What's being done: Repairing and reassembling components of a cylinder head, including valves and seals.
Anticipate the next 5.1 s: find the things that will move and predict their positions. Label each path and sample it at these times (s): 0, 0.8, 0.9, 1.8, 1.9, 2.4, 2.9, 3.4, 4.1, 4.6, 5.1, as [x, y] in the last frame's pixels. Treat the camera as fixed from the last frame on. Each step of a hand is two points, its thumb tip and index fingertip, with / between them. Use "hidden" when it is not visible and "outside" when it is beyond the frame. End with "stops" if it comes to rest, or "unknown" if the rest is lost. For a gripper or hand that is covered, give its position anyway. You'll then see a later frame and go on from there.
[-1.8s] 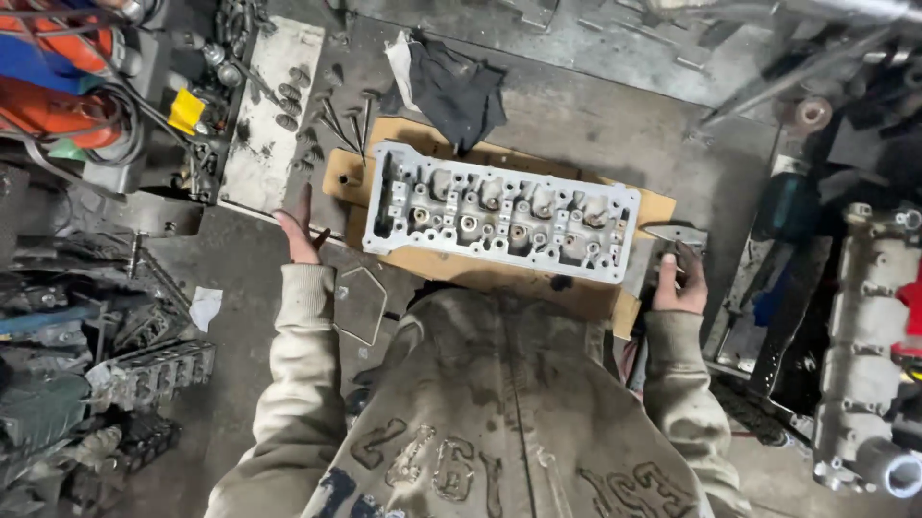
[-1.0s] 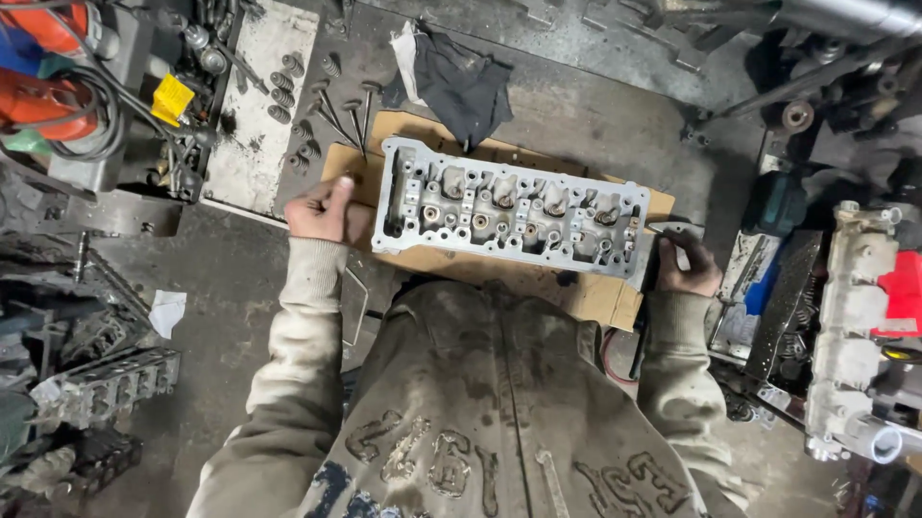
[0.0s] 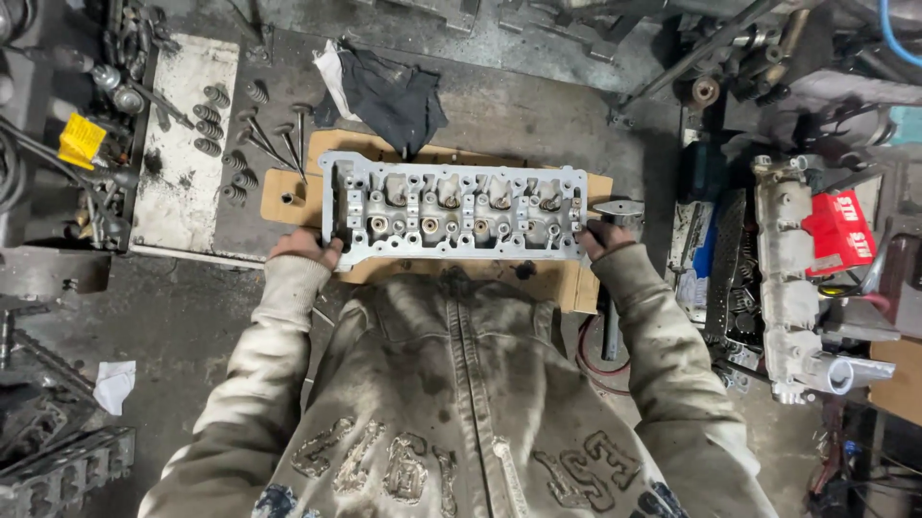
aluminium cylinder head: [452, 210] [469, 233] [469, 235] [465, 162] [466, 168] [456, 180] [461, 206] [452, 233] [450, 297] [442, 308] [447, 284]
left hand: [339, 244]/[317, 248] [338, 234]/[303, 232] [341, 221]/[307, 212] [343, 93]/[321, 94] [347, 87]/[316, 85] [333, 87]/[284, 79] [252, 95]/[316, 102] [254, 112]/[320, 127] [280, 198]/[332, 218] [290, 209]/[328, 236] [250, 186]/[290, 205]
right hand: [582, 230]/[585, 223] [606, 271]/[606, 264] [607, 273]/[615, 249] [621, 193]/[607, 180] [621, 189]/[603, 176] [608, 151]/[575, 165] [634, 177]/[596, 168] [598, 194]/[582, 198] [609, 251]/[592, 255] [606, 253]/[585, 263] [621, 234]/[599, 246]

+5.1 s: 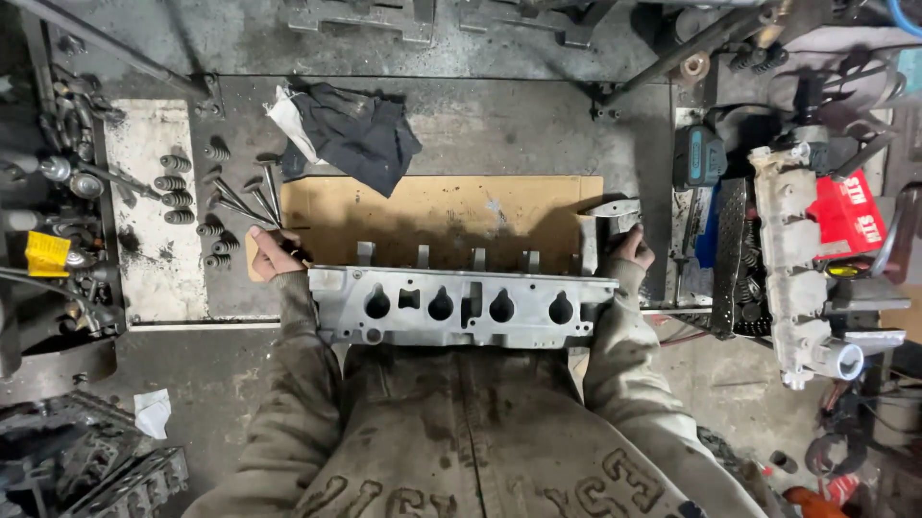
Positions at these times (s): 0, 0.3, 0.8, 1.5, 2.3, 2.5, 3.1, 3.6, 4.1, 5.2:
aluminium cylinder head: [461, 299] [464, 266] [469, 258] [474, 235] [474, 235] [474, 235] [490, 166] [497, 155] [505, 158] [489, 174]
left hand: [248, 229]/[292, 240] [255, 193]/[305, 206] [277, 138]/[309, 152] [354, 307]/[354, 306] [450, 302]/[449, 284] [455, 291]/[456, 288] [473, 197]/[472, 208] [486, 168]/[481, 190] [490, 183]/[492, 206] [384, 292]/[386, 297]
right hand: [640, 221]/[617, 235] [664, 192]/[636, 208] [666, 123]/[650, 137] [574, 320]/[566, 318] [557, 287]/[544, 289] [560, 286]/[547, 293] [608, 202]/[591, 217] [577, 263]/[582, 259] [584, 243]/[587, 238] [547, 268]/[556, 265]

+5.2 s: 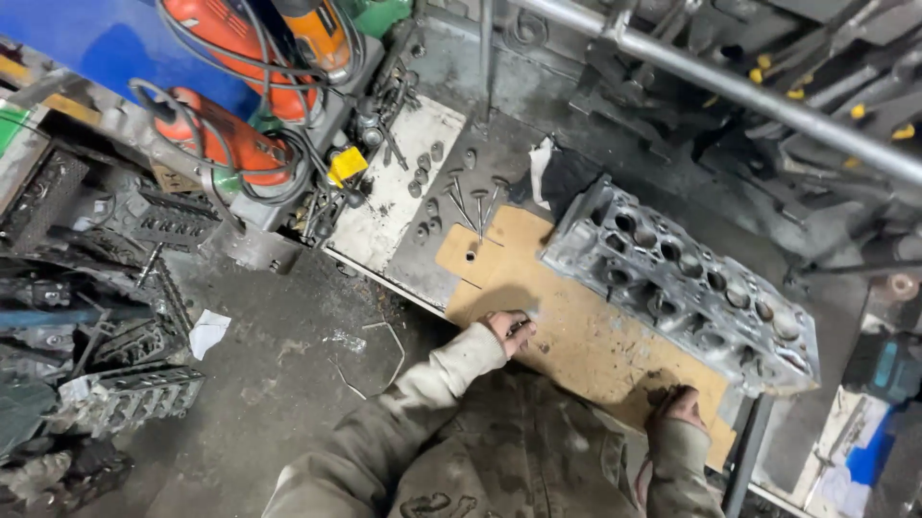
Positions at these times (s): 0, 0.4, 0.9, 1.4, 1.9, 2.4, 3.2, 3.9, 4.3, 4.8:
left hand: [534, 329]/[527, 334] [514, 322]/[514, 327] [445, 288]/[458, 289] [429, 260]/[437, 257] [430, 250]/[434, 243] [402, 275]/[399, 270] [415, 261]/[408, 258] [407, 259]/[396, 246] [406, 258]/[398, 245] [425, 262]/[408, 240]
right hand: [668, 391]/[676, 392] [627, 369]/[639, 365] [440, 294]/[440, 286] [439, 266]/[434, 252] [444, 256]/[440, 245] [438, 232]/[438, 225] [450, 235]/[446, 231] [446, 238]/[438, 226] [423, 261]/[422, 253] [442, 230]/[445, 223]

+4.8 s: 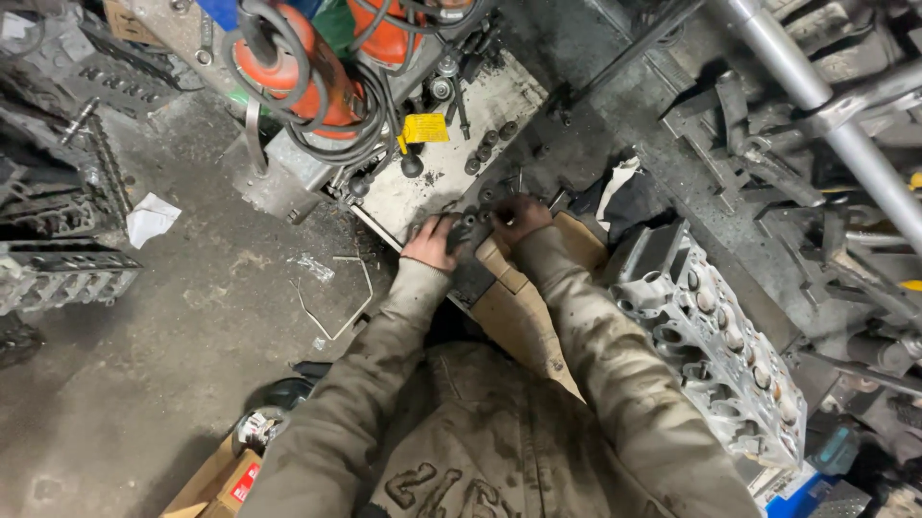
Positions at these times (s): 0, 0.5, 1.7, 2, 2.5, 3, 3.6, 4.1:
steel valve spring: [487, 196] [488, 200] [536, 190] [536, 190] [477, 165] [472, 163] [476, 167] [468, 160]
left hand: [464, 246]/[453, 216] [488, 232]/[484, 211] [498, 237]/[485, 222] [483, 170]/[476, 155] [483, 180]/[458, 176] [486, 180]/[473, 171] [489, 183]/[477, 171] [487, 172]/[479, 147]
right hand: [491, 217]/[496, 209] [493, 223]/[490, 211] [587, 386]/[572, 388] [599, 401]/[585, 401] [506, 195]/[511, 172] [490, 162]/[493, 163] [488, 162]/[493, 155] [495, 151]/[498, 142]

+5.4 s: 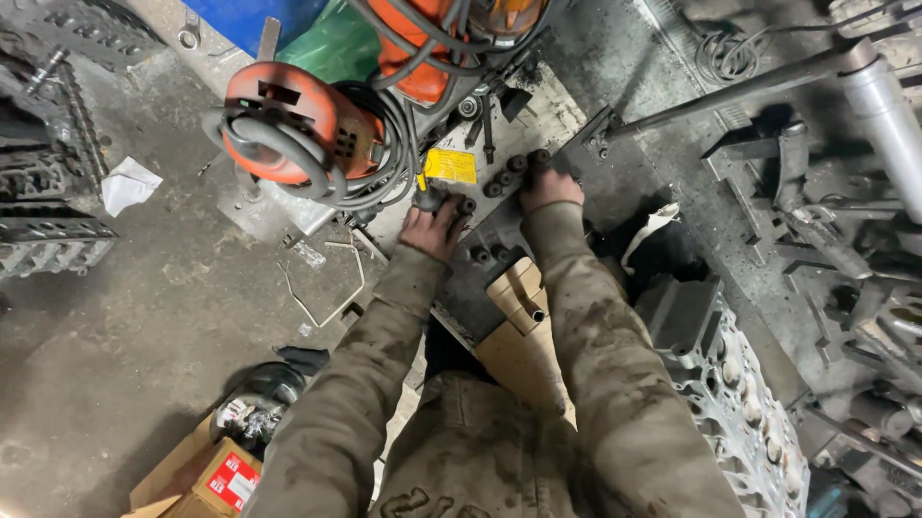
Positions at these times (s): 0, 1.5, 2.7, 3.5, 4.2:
steel valve spring: [560, 182] [560, 182] [544, 184] [505, 181] [513, 207]
left hand: [463, 220]/[459, 197] [454, 253]/[448, 235] [458, 239]/[439, 213] [476, 213]/[459, 186] [453, 227]/[446, 207]
right hand: [530, 188]/[537, 186] [522, 211]/[531, 188] [528, 197]/[540, 173] [524, 202]/[501, 162] [497, 218]/[510, 195]

